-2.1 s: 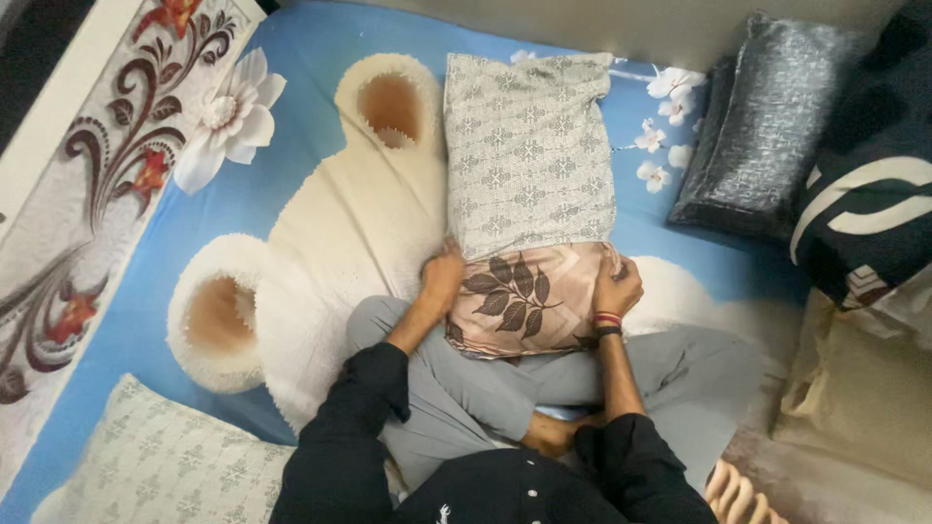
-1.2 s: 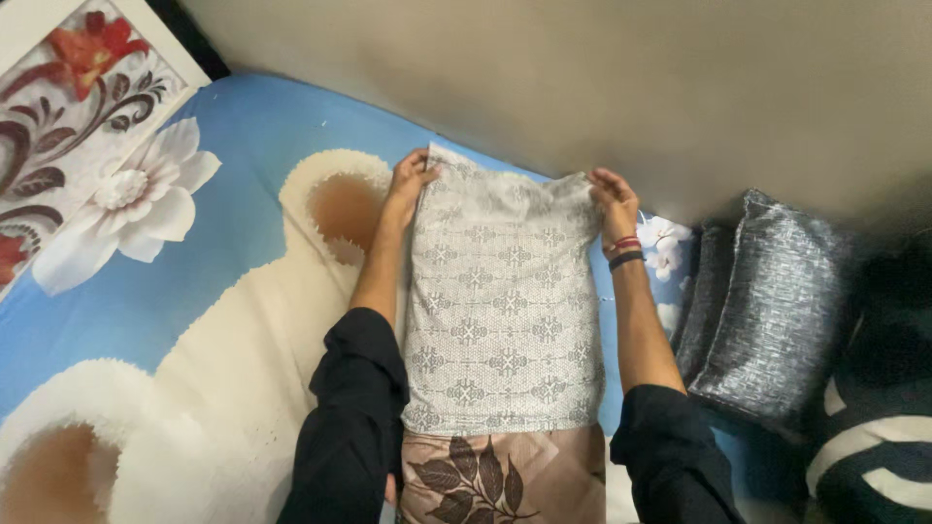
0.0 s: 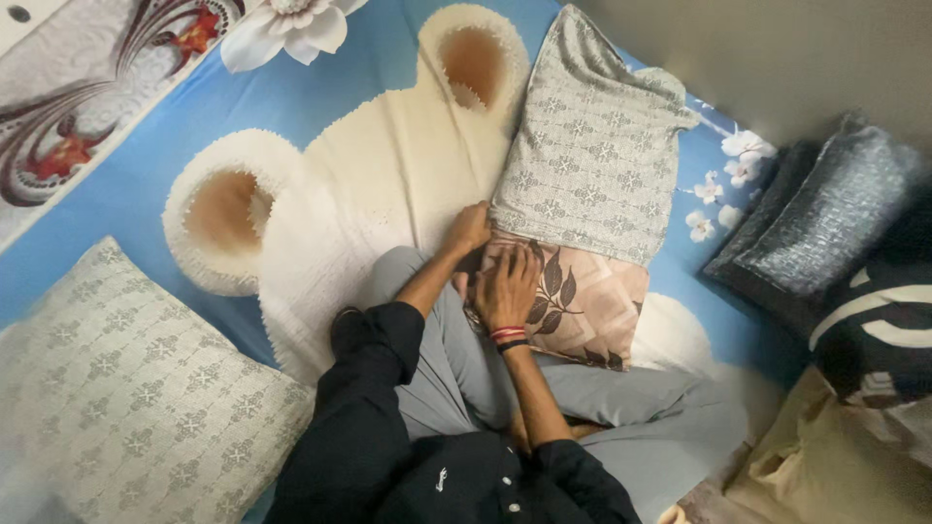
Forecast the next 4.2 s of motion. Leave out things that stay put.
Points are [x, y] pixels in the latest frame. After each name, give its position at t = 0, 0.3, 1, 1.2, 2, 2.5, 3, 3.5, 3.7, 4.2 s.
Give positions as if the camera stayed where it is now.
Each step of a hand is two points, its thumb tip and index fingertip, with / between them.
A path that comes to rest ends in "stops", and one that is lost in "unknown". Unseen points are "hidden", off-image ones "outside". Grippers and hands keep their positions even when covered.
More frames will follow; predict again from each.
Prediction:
grey-white patterned pillowcase: [593, 157] [594, 165] [584, 161] [585, 167] [597, 166] [607, 176] [616, 190] [620, 184] [607, 175] [602, 173]
brown leaf-print pillow: [565, 298] [569, 303] [577, 297] [577, 295] [563, 296] [553, 306] [533, 303] [566, 306] [564, 302] [572, 294]
left hand: [485, 221]/[487, 206] [495, 221]/[492, 200] [494, 244]/[491, 240] [494, 264]/[486, 258] [642, 244]/[651, 236] [645, 276]/[655, 271] [625, 301]/[637, 295] [504, 245]/[522, 218] [479, 237]/[484, 224] [482, 252]/[480, 250]
right hand: [480, 273]/[508, 244] [488, 281]/[509, 247] [500, 243]/[520, 241] [502, 261]/[525, 241] [630, 302]/[646, 281] [621, 298]/[653, 283] [616, 304]/[643, 300] [504, 347]/[519, 292] [513, 336]/[514, 282] [512, 291]/[525, 266]

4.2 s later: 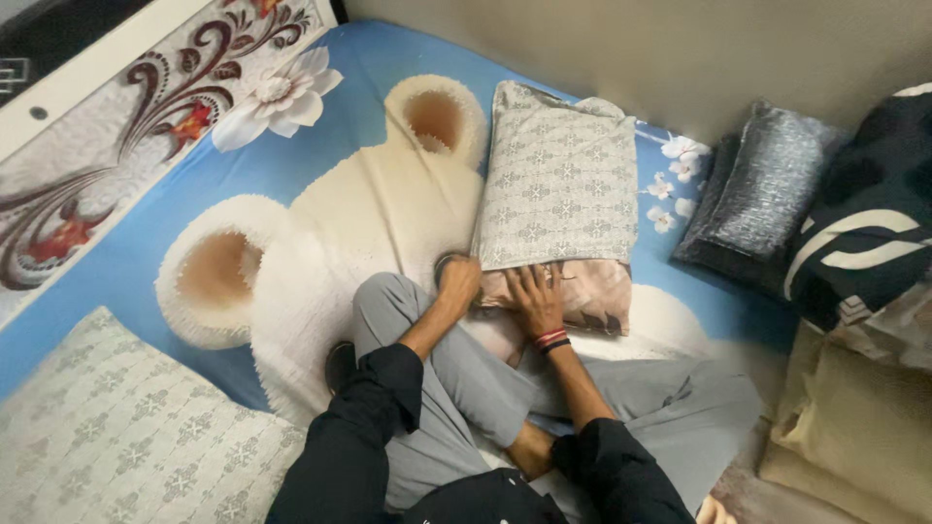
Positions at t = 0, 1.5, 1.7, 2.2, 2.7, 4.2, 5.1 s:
grey-white patterned pillowcase: [559, 180] [589, 190] [588, 192] [595, 203] [596, 196] [581, 164] [563, 193]
brown leaf-print pillow: [562, 293] [609, 298] [589, 307] [573, 318] [588, 304] [630, 265] hidden
left hand: [472, 273]/[470, 271] [640, 247]/[648, 241] [635, 264]/[646, 258] [645, 285]/[651, 280] [582, 283]/[605, 261] [581, 255]/[597, 226] [623, 296]/[638, 283]
right hand: [505, 292]/[511, 266] [637, 295]/[645, 277] [636, 289]/[647, 268] [628, 294]/[631, 280] [628, 295]/[642, 301] [612, 257]/[606, 256] [584, 269]/[586, 261]

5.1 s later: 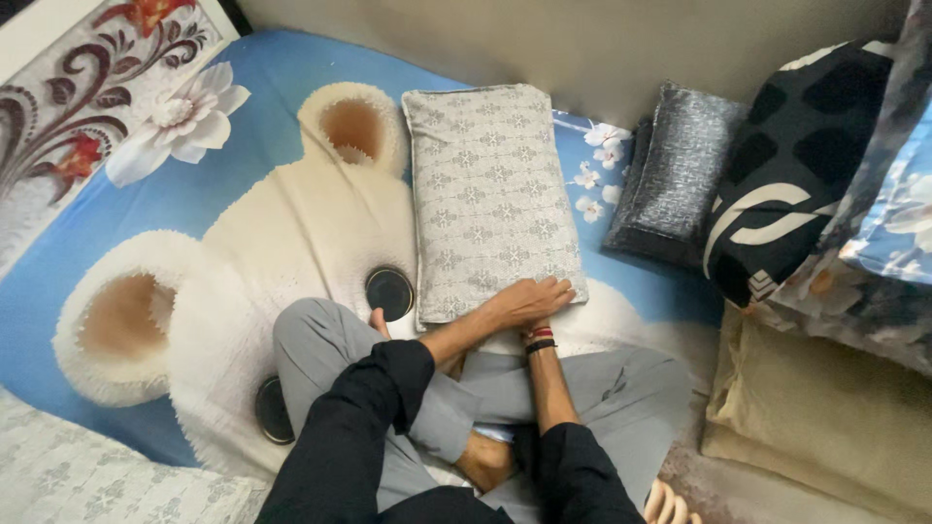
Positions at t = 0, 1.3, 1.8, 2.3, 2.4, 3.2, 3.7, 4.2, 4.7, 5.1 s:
grey-white patterned pillowcase: [491, 201] [510, 191] [509, 192] [512, 203] [510, 198] [470, 191] [100, 413] [90, 508] stops
left hand: [557, 302]/[569, 288] [437, 294]/[433, 298] [439, 294]/[433, 299] [438, 296]/[422, 294] [436, 296]/[420, 293] [413, 198]/[376, 191] outside [105, 405]/[67, 389] [240, 294]/[249, 289] [236, 292]/[256, 285]
right hand: [520, 274]/[523, 265] [439, 303]/[447, 300] [448, 303]/[450, 299] [574, 290]/[580, 289] [602, 286]/[612, 285] [528, 192]/[524, 189] [211, 415]/[228, 367] [214, 370]/[206, 353] [291, 245]/[289, 237] [269, 234]/[269, 220]

